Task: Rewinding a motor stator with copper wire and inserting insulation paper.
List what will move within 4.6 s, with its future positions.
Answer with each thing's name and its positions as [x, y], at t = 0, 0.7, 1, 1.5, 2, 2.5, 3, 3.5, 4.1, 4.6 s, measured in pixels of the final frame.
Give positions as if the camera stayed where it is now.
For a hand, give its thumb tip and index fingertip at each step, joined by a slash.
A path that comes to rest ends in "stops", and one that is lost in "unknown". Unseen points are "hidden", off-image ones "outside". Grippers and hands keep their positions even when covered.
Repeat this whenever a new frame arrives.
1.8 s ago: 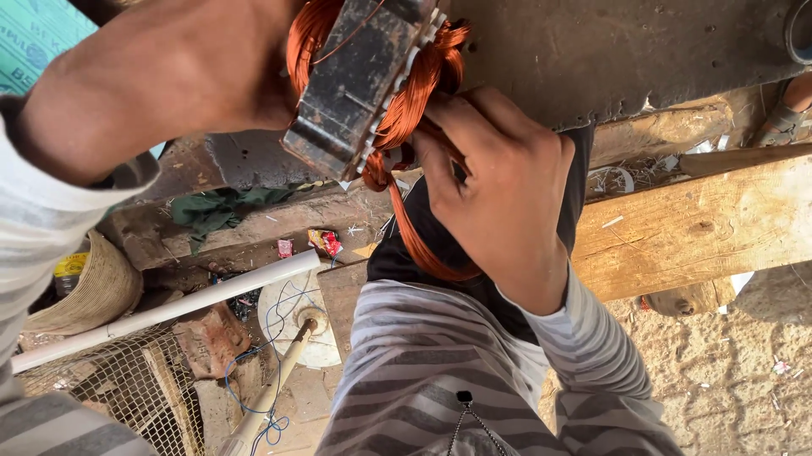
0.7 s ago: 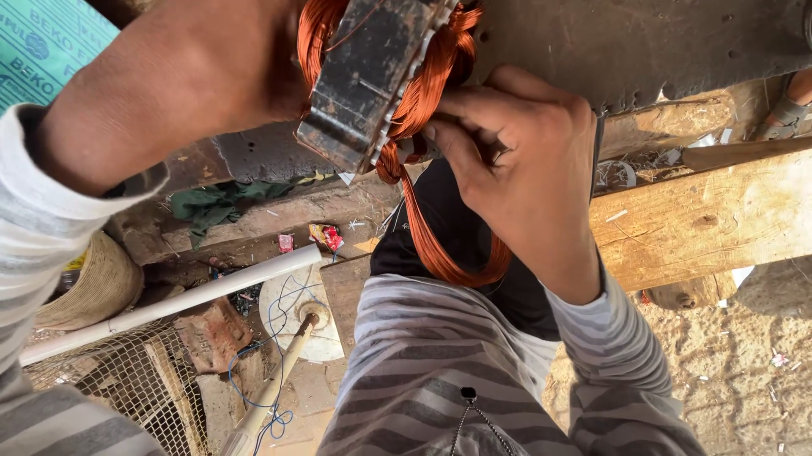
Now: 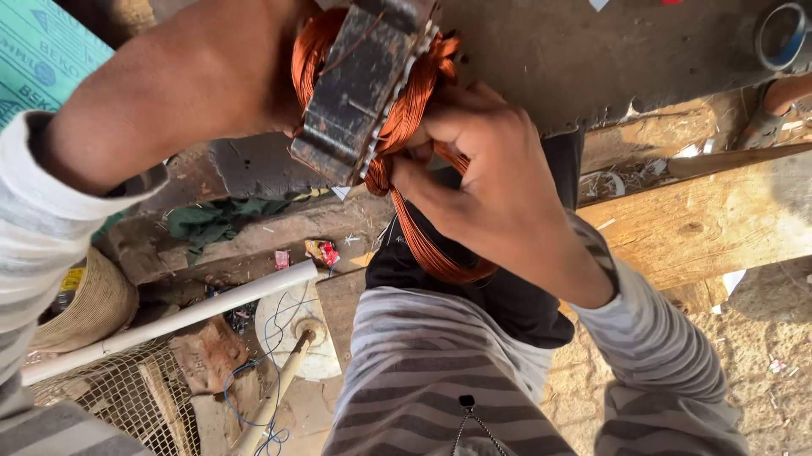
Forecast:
motor stator with copper windings: [365, 89] [378, 78] [377, 80] [383, 78] [379, 75] [338, 68] [326, 108] [326, 109] [320, 109] [342, 110]
small insulation paper strip: hidden [439, 123] [426, 136] hidden hidden hidden hidden hidden hidden hidden
left hand: [308, 110]/[319, 26] [319, 100]/[323, 50] [320, 103]/[336, 2] [315, 118]/[321, 40] [318, 99]/[332, 81] [308, 109]/[313, 52] [276, 140]/[262, 82] [278, 152]/[262, 100] [286, 138]/[276, 102] [278, 145]/[254, 124]
right hand: [396, 166]/[416, 169] [459, 133]/[475, 120] [435, 146]/[453, 130] [437, 136]/[441, 126] [439, 108]/[456, 108] [318, 174]/[324, 127] [473, 122]/[480, 91] outside/[488, 68] [398, 127]/[392, 131] [423, 146]/[414, 146]

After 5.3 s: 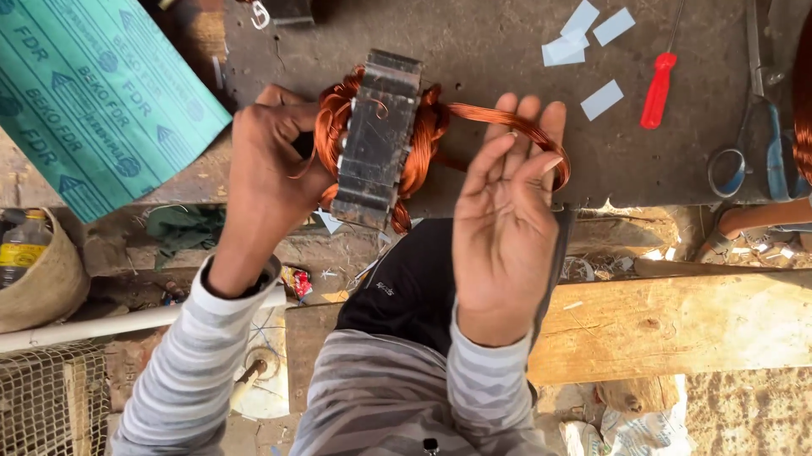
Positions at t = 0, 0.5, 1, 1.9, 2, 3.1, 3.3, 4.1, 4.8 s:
motor stator with copper windings: [377, 139] [385, 134] [389, 125] [400, 128] [400, 126] [395, 121] [397, 124] [398, 120] [412, 120]
left hand: [353, 151]/[348, 127] [356, 143]/[353, 126] [349, 165]/[353, 168] [325, 122]/[325, 107] [323, 137]/[328, 134] [394, 136]/[400, 86] [398, 148]/[406, 90] [407, 127]/[403, 63] [400, 134]/[408, 101]
right hand: [552, 158]/[555, 107] [474, 190]/[459, 191] [440, 189]/[444, 181] [478, 143]/[470, 149] [480, 143]/[467, 148] [462, 139]/[460, 138] [461, 151]/[458, 145] [461, 140]/[459, 142] [471, 138]/[472, 132]

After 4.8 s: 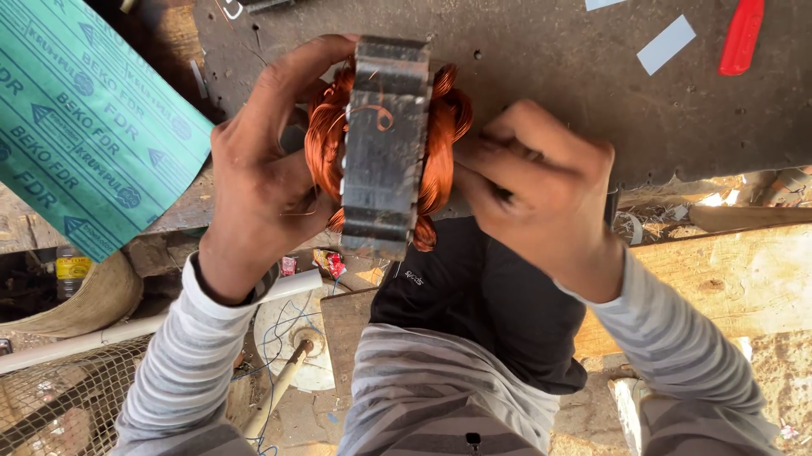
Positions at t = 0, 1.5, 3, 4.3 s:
small insulation paper strip: [666, 44] [666, 44] [608, 164] hidden
left hand: [373, 159]/[374, 125] [337, 179]/[351, 147] [407, 239]/[375, 172] [377, 239]/[366, 158]
right hand: [459, 150]/[458, 145] [451, 161]/[447, 161] [602, 192]/[593, 175] [481, 207]/[447, 185]

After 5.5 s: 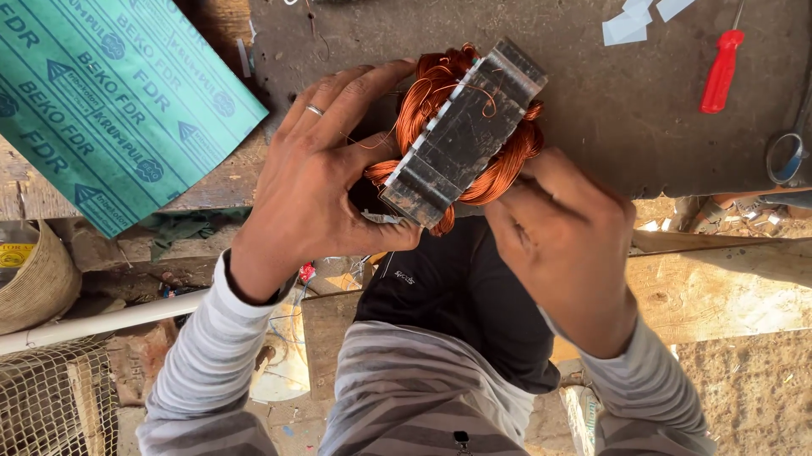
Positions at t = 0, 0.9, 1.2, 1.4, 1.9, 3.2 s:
motor stator with copper windings: [463, 133] [458, 134] [461, 134] [452, 135] [445, 131] [510, 145]
left hand: [408, 226]/[414, 146] [412, 237]/[420, 144] [415, 224]/[407, 148] [411, 216]/[394, 151] [410, 233]/[365, 118] [591, 160]/[555, 48]
right hand: [495, 189]/[500, 186] [491, 177]/[493, 173] [483, 174]/[488, 166] [481, 172]/[486, 166] [506, 176]/[487, 176] [478, 288]/[466, 210]

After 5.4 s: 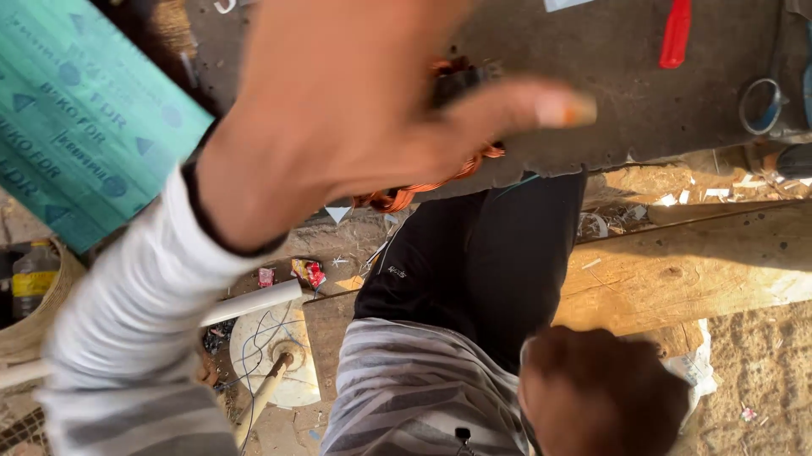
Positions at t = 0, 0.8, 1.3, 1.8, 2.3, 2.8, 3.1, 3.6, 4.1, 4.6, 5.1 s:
motor stator with copper windings: hidden [386, 115] [404, 118] [406, 127] [400, 116] [399, 112] [406, 118] [404, 125] [408, 122] [409, 129] [400, 125]
right hand: [538, 266]/[532, 257] [389, 304]/[430, 227] [476, 155]/[451, 151] [482, 165]/[476, 168] [447, 156]/[473, 109] [462, 126]/[471, 131] [457, 137]/[472, 137] [458, 134]/[477, 144] [467, 136]/[481, 143] [472, 143]/[484, 151] [469, 147]/[470, 147]

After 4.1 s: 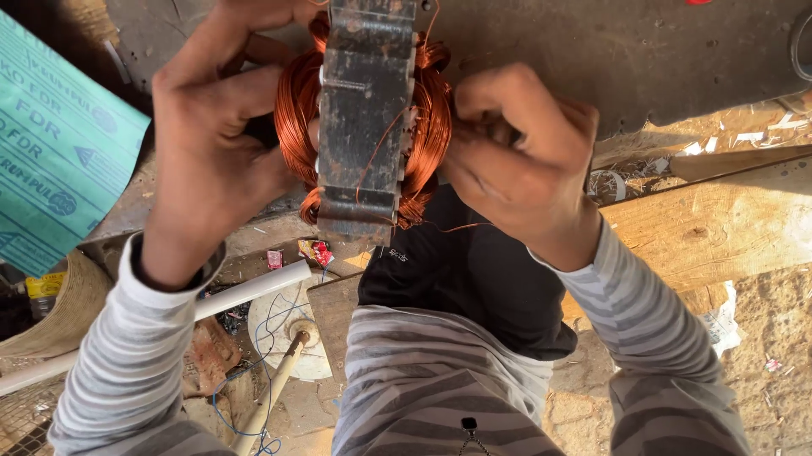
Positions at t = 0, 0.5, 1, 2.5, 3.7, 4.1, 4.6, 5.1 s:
motor stator with copper windings: [364, 119] [368, 127] [358, 122] [359, 129] [362, 122] [368, 135] [386, 126] [381, 132]
left hand: [351, 121]/[340, 79] [328, 137]/[336, 100] [287, 145]/[307, 124] [316, 159]/[333, 120] [301, 157]/[332, 126] [407, 223]/[337, 127] [362, 244]/[313, 147] [353, 257]/[321, 144]
right hand: [436, 127]/[451, 135] [442, 135]/[456, 144] [438, 141]/[437, 142] [441, 133]/[437, 129] [463, 147]/[452, 151] [450, 156]/[451, 162] [439, 168]/[432, 170] [445, 177]/[439, 182]

